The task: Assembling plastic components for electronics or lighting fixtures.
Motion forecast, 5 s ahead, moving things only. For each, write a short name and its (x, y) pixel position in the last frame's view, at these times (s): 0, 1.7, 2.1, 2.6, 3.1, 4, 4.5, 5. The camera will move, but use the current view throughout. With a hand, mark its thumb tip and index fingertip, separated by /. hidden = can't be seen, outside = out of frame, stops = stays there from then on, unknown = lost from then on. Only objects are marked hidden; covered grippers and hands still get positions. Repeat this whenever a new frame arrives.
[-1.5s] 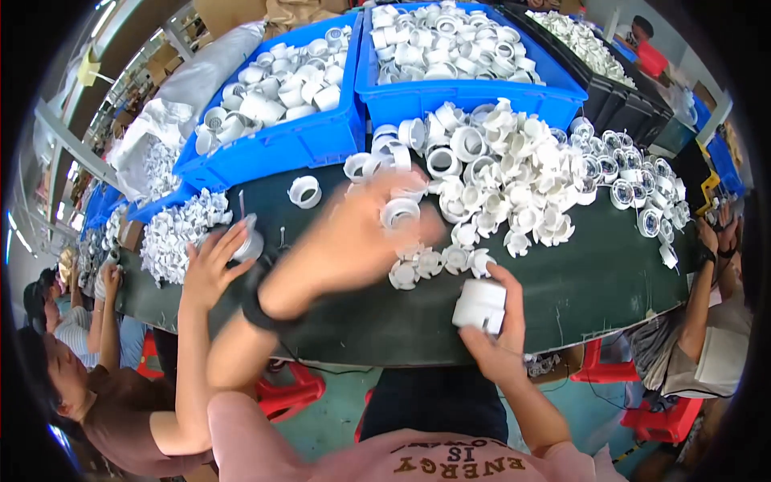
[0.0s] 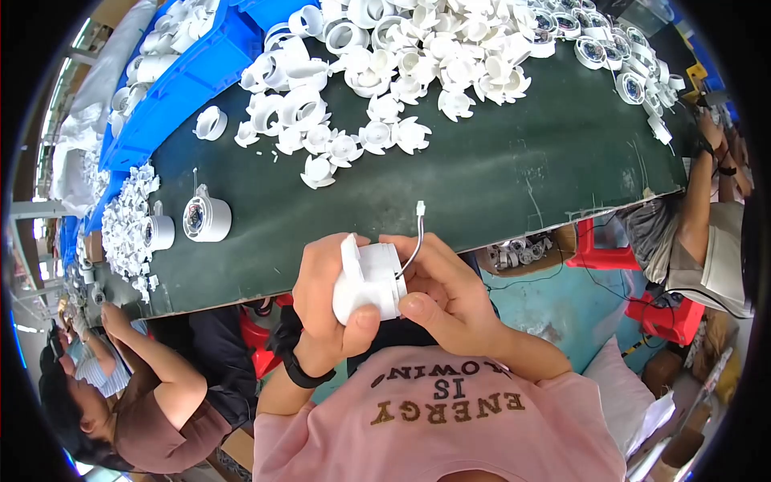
white wired motor module with collar: (385, 280) (185, 208) stops
white wired motor module: hidden (586, 99) (543, 95) (572, 128) (575, 131) (567, 139) (567, 129) (556, 130)
white plastic impeller: hidden hidden (516, 95) (549, 125) (554, 128) (548, 133) (544, 137) (539, 140)
white plastic impeller: (411, 135) (411, 135) (417, 128) (435, 152) (537, 127) hidden hidden hidden
white outer housing with tab: (355, 283) hidden (196, 209) stops
left hand: (367, 306)/(346, 239) (198, 198)/(183, 195) (407, 170)/(414, 129) (421, 151)/(418, 138) (540, 149)/(535, 118) (533, 154)/(536, 133) (489, 188)/(499, 157) (451, 171)/(464, 152)
right hand: (398, 307)/(386, 239) (580, 99)/(598, 81) (537, 110)/(548, 73) (567, 146)/(577, 104) (573, 147)/(581, 106) (555, 155)/(566, 111) (568, 141)/(570, 105) (564, 143)/(563, 103)

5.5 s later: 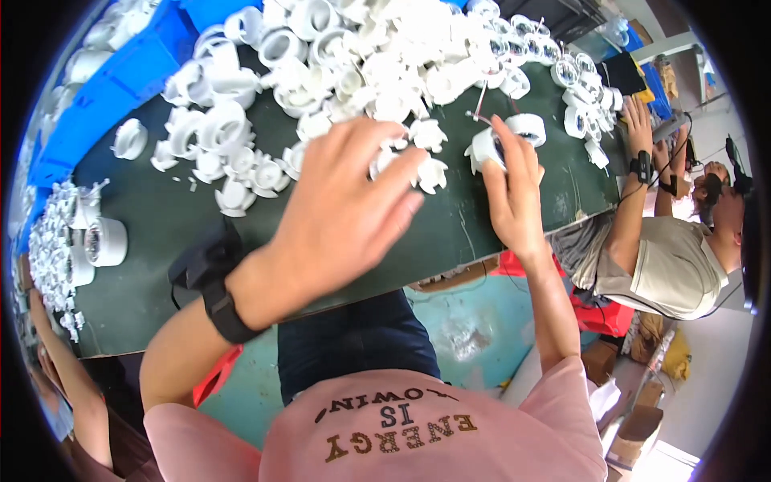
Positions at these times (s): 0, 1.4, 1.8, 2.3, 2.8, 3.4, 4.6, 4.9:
white wired motor module: (488, 148) (213, 321) (212, 295) (245, 314) (250, 335) (357, 256) (326, 293) (325, 334)
white plastic impeller: (473, 157) (260, 298) (257, 268) hidden hidden hidden hidden hidden
white plastic collar ring: hidden (289, 123) (288, 220) (283, 301) (287, 323) (356, 225) hidden hidden
white outer housing with tab: hidden hidden hidden hidden hidden hidden (279, 295) (296, 317)
left hand: (400, 200)/(416, 163) (188, 267)/(243, 263) (186, 245)/(244, 252) (226, 267)/(273, 259) (237, 303)/(275, 263) (170, 53)/(170, 17) (305, 328)/(278, 250) (265, 277)/(279, 234)
right hand: (492, 165)/(499, 125) (291, 96)/(303, 81) (292, 252)/(281, 173) (292, 334)/(265, 251) (288, 364)/(265, 241) (329, 271)/(356, 194) (326, 331)/(311, 235) (325, 363)/(322, 289)

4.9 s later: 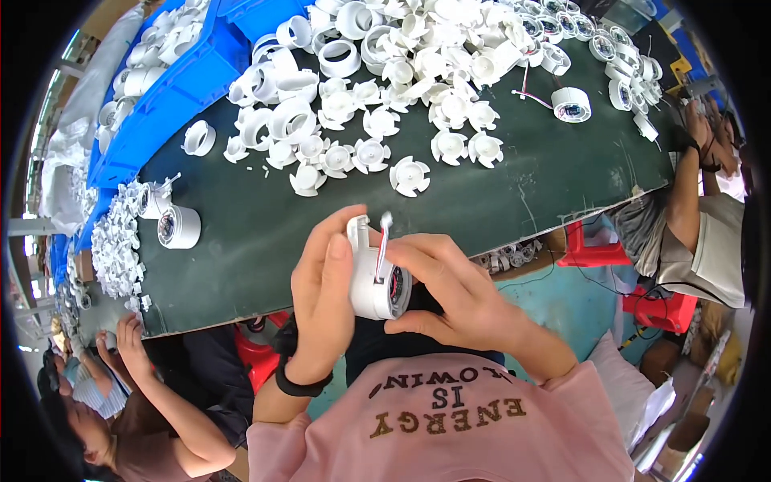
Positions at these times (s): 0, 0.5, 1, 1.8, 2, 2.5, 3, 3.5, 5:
white wired motor module: (393, 289) (391, 292) (230, 239) (189, 226) stops
white wired motor module: (571, 105) (571, 105) (571, 105) (503, 139) (511, 139) (496, 133) (304, 279) (302, 267) (363, 283)
white plastic impeller: (485, 148) (485, 148) (485, 148) (491, 150) (492, 152) (487, 144) (422, 202) (334, 285) hidden
white plastic collar ring: hidden hidden hidden hidden hidden hidden (357, 56) (353, 182) (394, 279)
white outer housing with tab: (366, 280) (359, 289) (225, 236) (208, 229) stops
left hand: (338, 239)/(351, 206) (367, 308)/(339, 239) (227, 233)/(215, 212) (296, 267)/(277, 232) (315, 263)/(300, 229) (376, 273)/(370, 233) (340, 285)/(319, 258) (279, 261)/(325, 221) (344, 259)/(373, 236)
right hand: (392, 327)/(391, 248) (392, 339)/(393, 252) (557, 114)/(570, 83) (518, 147)/(506, 107) (523, 146)/(512, 105) (510, 140)/(495, 106) (352, 85)/(346, 67) (367, 167)/(360, 152) (388, 320)/(388, 223)

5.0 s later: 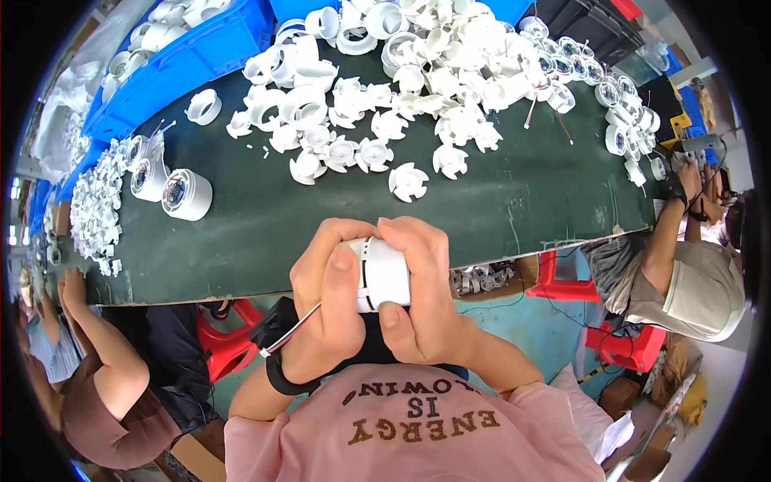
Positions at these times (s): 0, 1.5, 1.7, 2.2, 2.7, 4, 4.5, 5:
white wired motor module: (355, 275) (399, 231) (409, 212) (399, 234) (385, 266) (154, 205) stops
white wired motor module: (560, 99) (560, 99) (560, 99) (560, 99) (560, 99) (500, 122) (539, 141) (525, 146)
white plastic impeller: (408, 182) (408, 182) (408, 182) (408, 182) (408, 182) (405, 179) (451, 127) hidden
white plastic impeller: (449, 160) (449, 160) (449, 160) (449, 160) (449, 160) (449, 160) (521, 156) (518, 158)
white plastic collar ring: (387, 275) (382, 204) (394, 185) hidden hidden hidden hidden hidden
white outer housing with tab: hidden (226, 2) (205, 18) (350, 214) (347, 259) (170, 210) stops
left hand: (340, 248)/(368, 232) (232, 12)/(219, 8) outside/(190, 6) (371, 279)/(341, 161) (367, 275)/(354, 198) (418, 174)/(421, 127) (458, 156)/(465, 137) (488, 183)/(491, 146)
right hand: (373, 315)/(388, 220) (373, 257)/(408, 194) (391, 241)/(419, 177) (388, 278)/(428, 190) (383, 313)/(413, 228) (492, 136)/(516, 129) (550, 151)/(542, 122) (534, 156)/(532, 125)

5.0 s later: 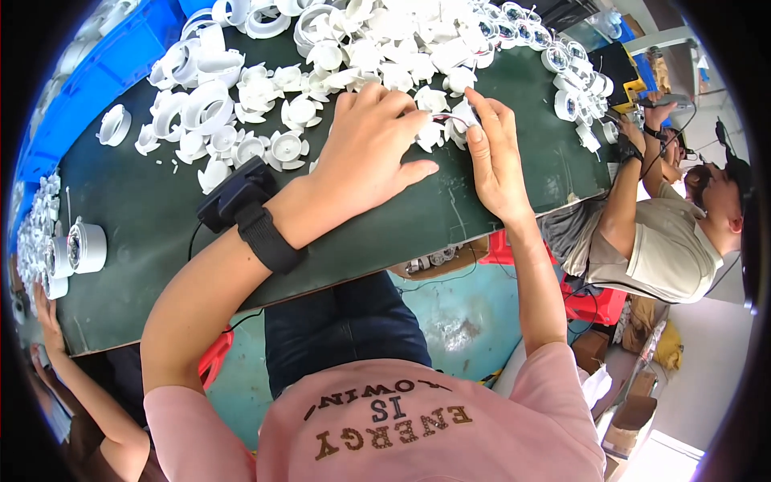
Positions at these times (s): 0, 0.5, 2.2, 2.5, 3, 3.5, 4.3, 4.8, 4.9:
white wired motor module: (465, 118) (498, 105) (174, 250) (190, 299) (235, 286) (251, 314) (350, 210) (309, 234) (303, 237)
white plastic impeller: (457, 133) (485, 121) (227, 243) (257, 290) (271, 268) hidden hidden hidden hidden
white plastic collar ring: hidden hidden (234, 158) (264, 229) (296, 267) (298, 294) (347, 177) (297, 225) (289, 228)
left hand: (423, 163)/(424, 122) (424, 122)/(420, 117) (171, 229)/(230, 209) (200, 277)/(238, 236) (212, 238)/(266, 229) (225, 281)/(270, 242) (204, 127)/(210, 76) (159, 1)/(161, 2) outside
right hand: (475, 128)/(472, 94) (503, 118)/(496, 91) (255, 128)/(258, 116) (294, 255)/(301, 217) (307, 302)/(288, 228) (306, 341)/(297, 259) (313, 241)/(334, 191) (294, 268)/(303, 196) (293, 269)/(300, 195)

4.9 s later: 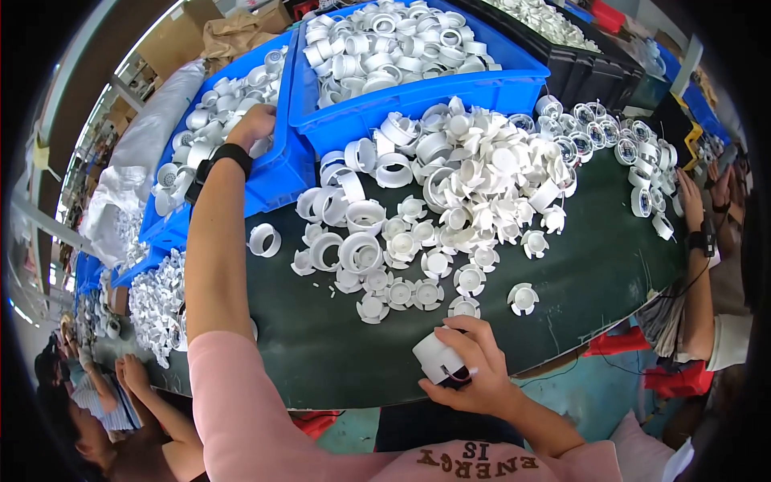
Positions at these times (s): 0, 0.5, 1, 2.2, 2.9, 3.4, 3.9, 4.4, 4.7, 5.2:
white wired motor module: (445, 364) (464, 339) (426, 349) (420, 396) (442, 398) (446, 399) (260, 349) (247, 336) stops
white wired motor module: hidden (632, 245) (632, 245) (632, 245) (632, 245) (632, 245) (632, 245) (522, 288) (521, 281) (513, 283)
white plastic collar ring: (430, 352) (443, 330) hidden hidden hidden hidden hidden hidden hidden hidden
white outer housing with tab: hidden (299, 199) (392, 356) (388, 385) (414, 395) (415, 388) (254, 345) (261, 340) stops
left hand: (281, 119)/(284, 119) (308, 217)/(293, 184) (380, 393)/(357, 370) (382, 395)/(388, 362) (414, 408)/(416, 369) (441, 399)/(422, 354) (246, 342)/(258, 334) (261, 343)/(239, 325) (389, 391)/(378, 366) (434, 395)/(433, 369)
right hand: (428, 378)/(441, 332) (451, 363)/(477, 303) (421, 372)/(418, 319) (421, 423)/(429, 368) (438, 430)/(450, 365) (442, 425)/(467, 369) (610, 251)/(622, 217) (528, 289)/(521, 252) (533, 283)/(522, 250) (521, 291)/(509, 257)

